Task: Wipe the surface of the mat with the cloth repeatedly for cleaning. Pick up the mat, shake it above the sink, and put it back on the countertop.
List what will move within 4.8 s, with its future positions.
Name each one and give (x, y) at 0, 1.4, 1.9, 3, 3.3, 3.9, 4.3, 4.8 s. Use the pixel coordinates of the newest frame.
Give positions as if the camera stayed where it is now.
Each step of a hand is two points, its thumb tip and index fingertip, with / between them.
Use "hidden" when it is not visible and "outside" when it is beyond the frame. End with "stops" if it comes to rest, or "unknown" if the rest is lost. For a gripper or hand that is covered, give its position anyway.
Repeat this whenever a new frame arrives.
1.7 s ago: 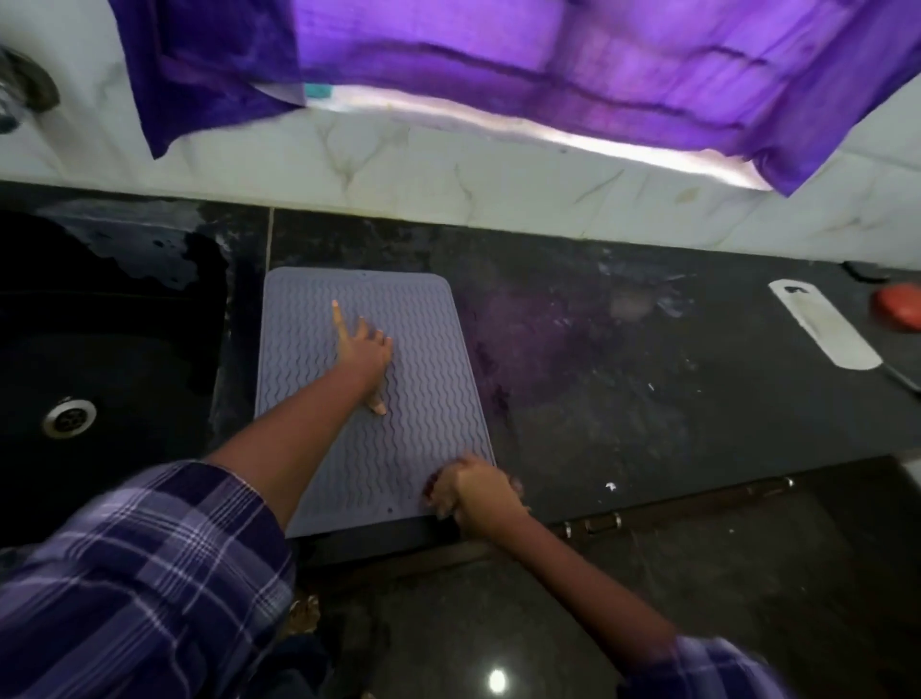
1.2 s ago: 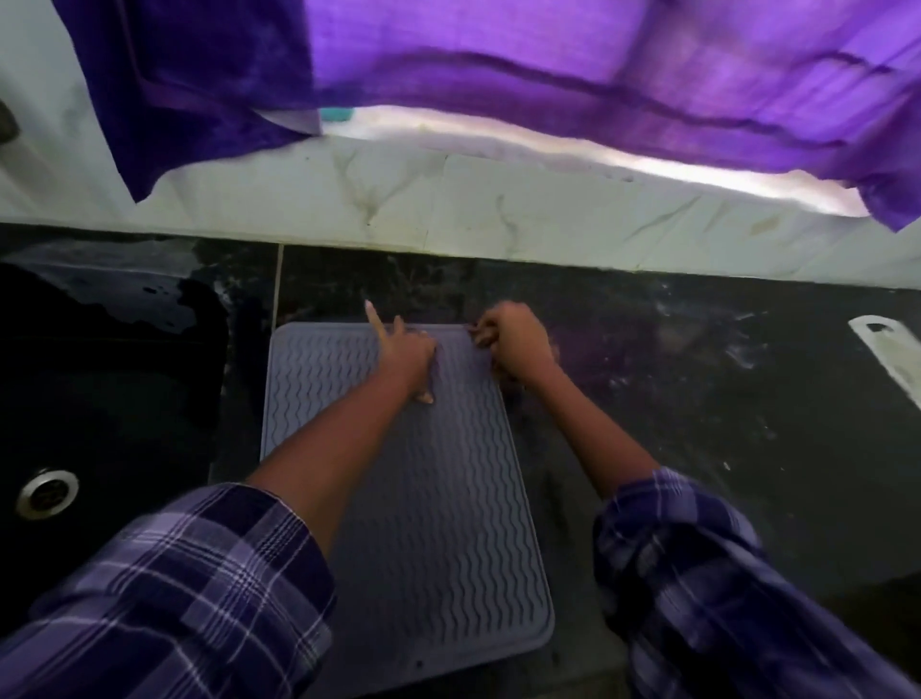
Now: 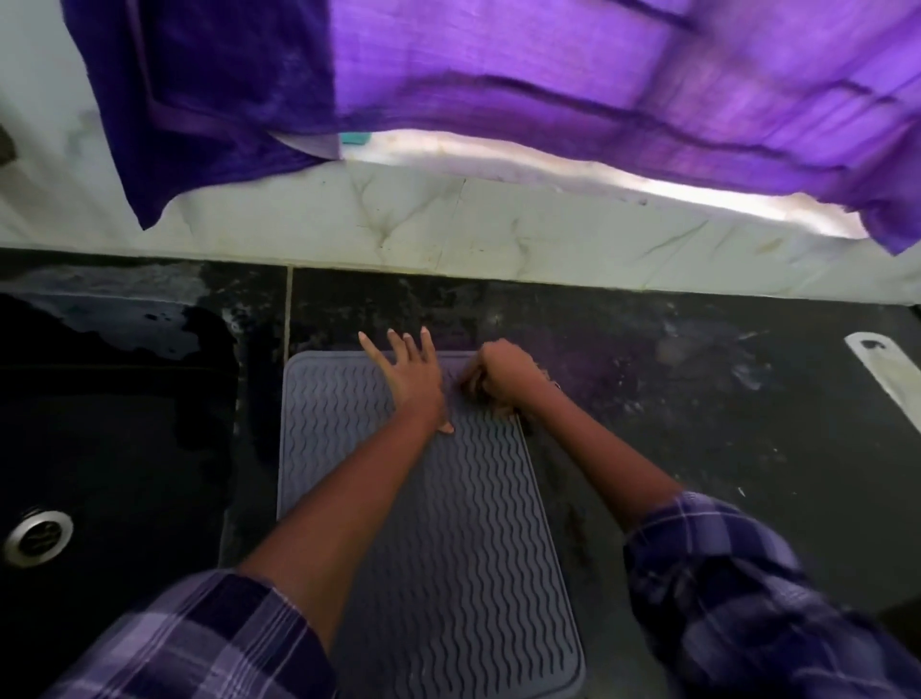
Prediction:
grey ribbed silicone mat: (420, 507) (414, 516) (409, 512) (426, 551) (433, 547) (413, 515) (421, 525) (68, 617)
brown striped cloth: (489, 383) (541, 533) (539, 595) (517, 611) (600, 462) (617, 444) stops
left hand: (451, 429)/(414, 325) (460, 457)/(441, 389) (462, 520)/(440, 444) (406, 619)/(400, 603) (390, 511)/(400, 548) (305, 367)/(307, 336) (314, 370)/(310, 360) unknown
right hand: (482, 380)/(464, 378) (537, 557)/(527, 541) (539, 655)/(516, 636) outside (633, 526)/(612, 500) (474, 359)/(487, 335) (502, 356)/(496, 349) unknown

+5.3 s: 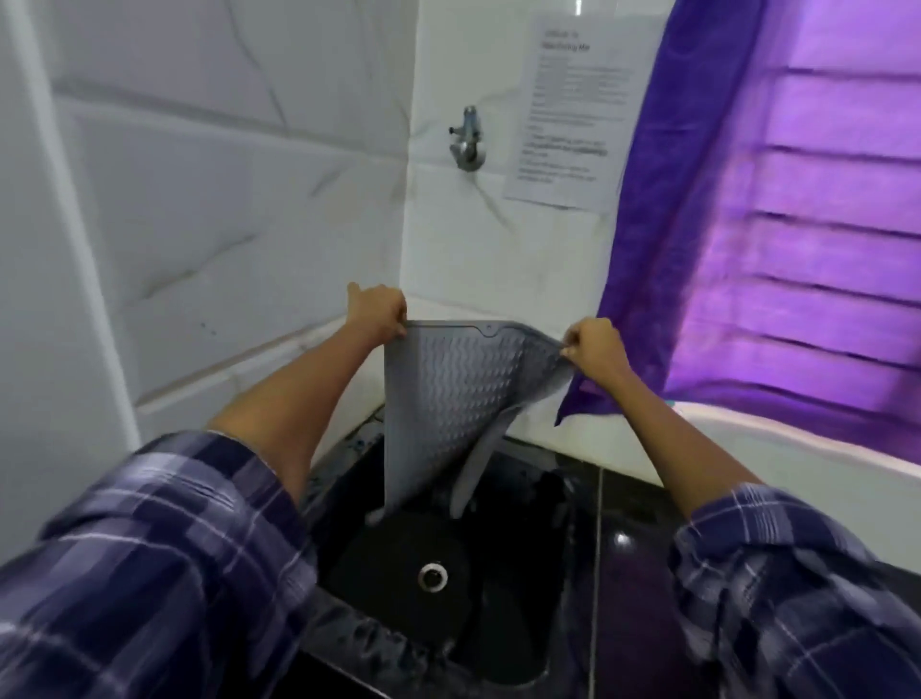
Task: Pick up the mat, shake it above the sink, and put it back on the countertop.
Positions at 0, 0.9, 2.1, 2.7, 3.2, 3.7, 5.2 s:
grey ribbed silicone mat: (449, 404) (475, 427) (744, 614) (686, 612) (694, 613) (703, 628) (722, 678)
left hand: (407, 326)/(403, 317) (419, 327)/(422, 320) (639, 430)/(637, 430) (599, 501)/(598, 499) (636, 694)/(635, 681) outside/(628, 688) (599, 624)/(595, 614)
right hand: (572, 344)/(568, 344) (569, 362)/(567, 358) (889, 482)/(870, 467) (741, 554)/(735, 551) outside outside outside

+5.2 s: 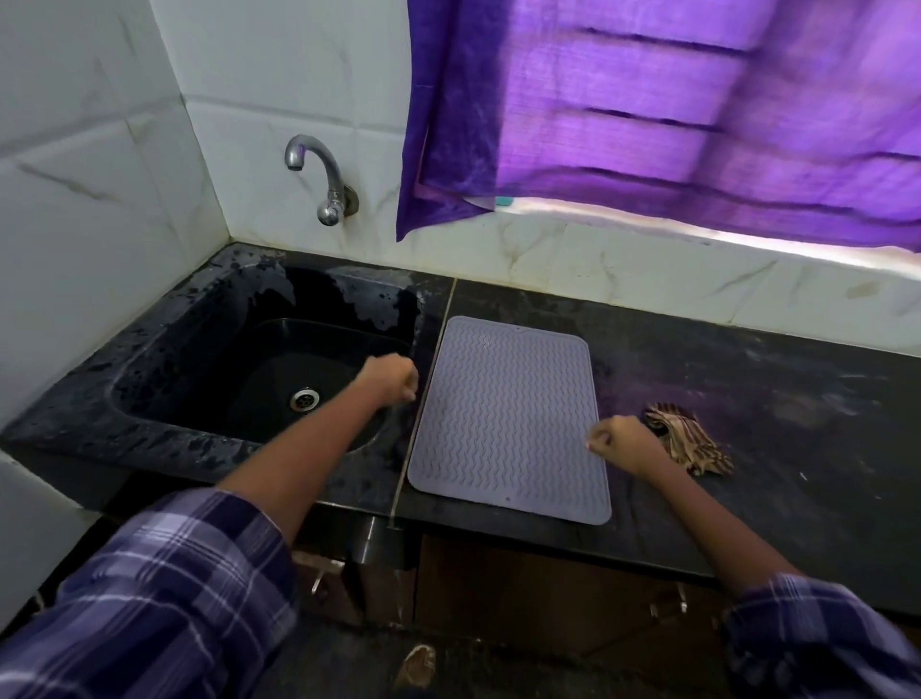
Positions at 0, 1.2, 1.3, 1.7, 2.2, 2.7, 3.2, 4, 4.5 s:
grey ribbed silicone mat: (512, 411) (515, 430) (515, 429) (513, 428) (512, 422) (510, 404) stops
left hand: (411, 393)/(411, 387) (455, 314)/(449, 316) (455, 314)/(449, 315) (451, 313)/(443, 310) (449, 310)/(446, 302) (435, 451)/(430, 436) (414, 460)/(428, 451) stops
right hand: (590, 442)/(593, 444) (569, 330)/(570, 332) (569, 332)/(570, 333) (565, 328)/(565, 330) (568, 332)/(568, 321) (570, 472)/(585, 464) (583, 505)/(576, 494) (575, 506)/(575, 499) (576, 510)/(571, 501)

